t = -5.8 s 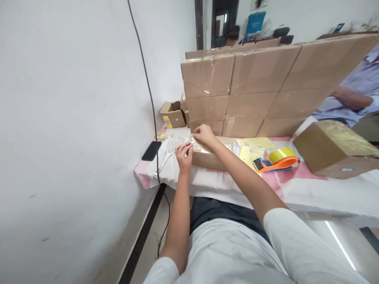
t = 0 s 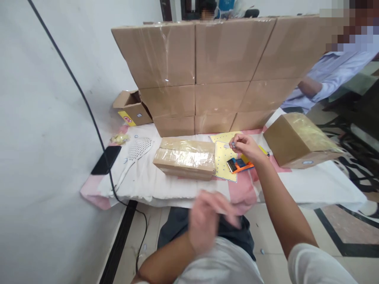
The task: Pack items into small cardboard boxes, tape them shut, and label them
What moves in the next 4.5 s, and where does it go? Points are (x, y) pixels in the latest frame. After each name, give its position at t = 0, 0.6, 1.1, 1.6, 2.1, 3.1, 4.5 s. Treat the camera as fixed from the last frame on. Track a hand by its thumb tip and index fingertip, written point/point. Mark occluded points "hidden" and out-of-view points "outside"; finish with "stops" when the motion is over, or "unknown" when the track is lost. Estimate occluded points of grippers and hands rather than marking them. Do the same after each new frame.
small blue and white sticker label: (233, 145) (241, 159) (228, 164) (218, 165) (217, 167) (215, 170) (212, 166)
right hand: (231, 145)/(235, 146) (241, 165)/(244, 162) (228, 164)/(231, 166) (223, 168)/(221, 168) (218, 171)/(217, 172) (218, 168)/(215, 168) (213, 163)/(208, 160)

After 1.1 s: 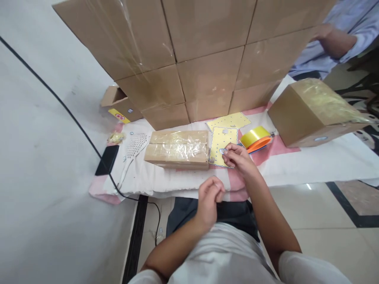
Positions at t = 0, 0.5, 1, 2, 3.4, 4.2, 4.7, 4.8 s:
small blue and white sticker label: (224, 151) (215, 153) (213, 156) (212, 159) (208, 155) hidden hidden hidden
right hand: (223, 152)/(227, 154) (220, 156)/(217, 156) (215, 159)/(214, 160) (215, 157)/(212, 157) (208, 152)/(204, 150) (209, 153)/(209, 153) (209, 152)/(205, 150) (208, 152)/(205, 150)

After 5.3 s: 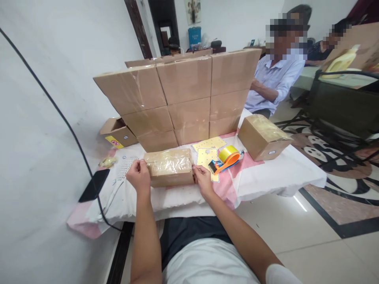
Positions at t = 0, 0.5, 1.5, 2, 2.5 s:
small taped cardboard box: (169, 166) (164, 164) (313, 178) (286, 163) (283, 164)
left hand: (142, 161)/(146, 165) (134, 162)/(138, 164) (140, 178)/(143, 180) stops
right hand: (193, 166)/(192, 169) (197, 177)/(208, 154) (310, 210)/outside (271, 183)/(329, 185) (267, 185)/(322, 185)

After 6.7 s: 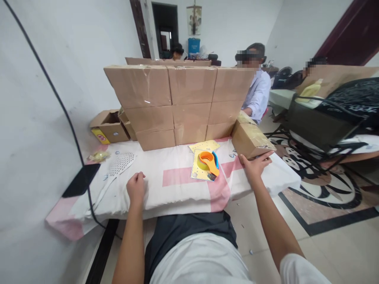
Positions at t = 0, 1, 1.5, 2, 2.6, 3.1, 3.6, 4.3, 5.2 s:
small cardboard box with notched flaps: (110, 127) (110, 123) (112, 124) (118, 139) (133, 177) (155, 156) (157, 155) (164, 160) (169, 163)
yellow snack box: (100, 136) (100, 136) (100, 136) (100, 136) (100, 136) (101, 129) (97, 133) (145, 141) (160, 166)
left hand: (142, 174)/(145, 179) (117, 138)/(107, 128) (112, 131)/(111, 130) unknown
right hand: (240, 157)/(273, 153) (250, 158)/(252, 158) (249, 158)/(251, 158) (250, 158)/(252, 159) (180, 197)/(180, 154) (173, 183)/(184, 154) (175, 185)/(184, 155) (178, 161)/(167, 155) (188, 159)/(191, 156)

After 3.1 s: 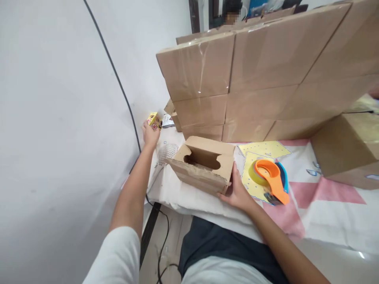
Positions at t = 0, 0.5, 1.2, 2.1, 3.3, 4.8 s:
small cardboard box with notched flaps: (203, 166) (204, 164) (219, 189) (224, 191) (222, 196) (243, 203)
yellow snack box: (153, 121) (150, 125) (194, 149) (204, 173) (203, 178) (219, 179)
left hand: (158, 131)/(150, 124) (151, 124)/(146, 118) (177, 161)/(161, 149) (196, 181)/(188, 177) (192, 193)/(192, 175) (208, 192)/(210, 170)
right hand: (217, 193)/(235, 161) (219, 194)/(234, 163) (230, 174)/(216, 164) (242, 173)/(248, 171) (247, 177)/(247, 174) (276, 182)/(247, 170)

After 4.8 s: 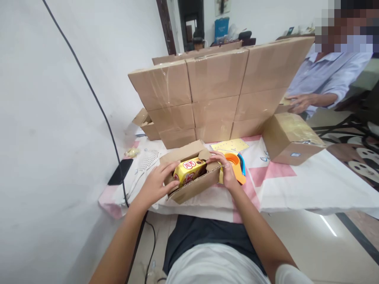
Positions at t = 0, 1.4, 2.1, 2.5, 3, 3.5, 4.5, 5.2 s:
small cardboard box with notched flaps: (191, 172) (189, 170) (191, 172) (190, 170) (191, 168) (179, 161) (174, 161) (174, 161)
yellow snack box: (189, 170) (188, 161) hidden hidden hidden hidden hidden hidden
left hand: (179, 180)/(181, 163) (175, 188)/(164, 165) (176, 178)/(177, 167) (190, 182)/(185, 168) (186, 174)/(182, 163) (175, 167)/(171, 156) (235, 175)/(224, 153) (222, 166)/(218, 155)
right hand: (226, 163)/(209, 159) (215, 164)/(214, 151) (212, 163)/(205, 153) (214, 159)/(208, 153) (236, 161)/(234, 156) (242, 161)/(243, 153) (238, 161)/(235, 164) (247, 159)/(240, 160)

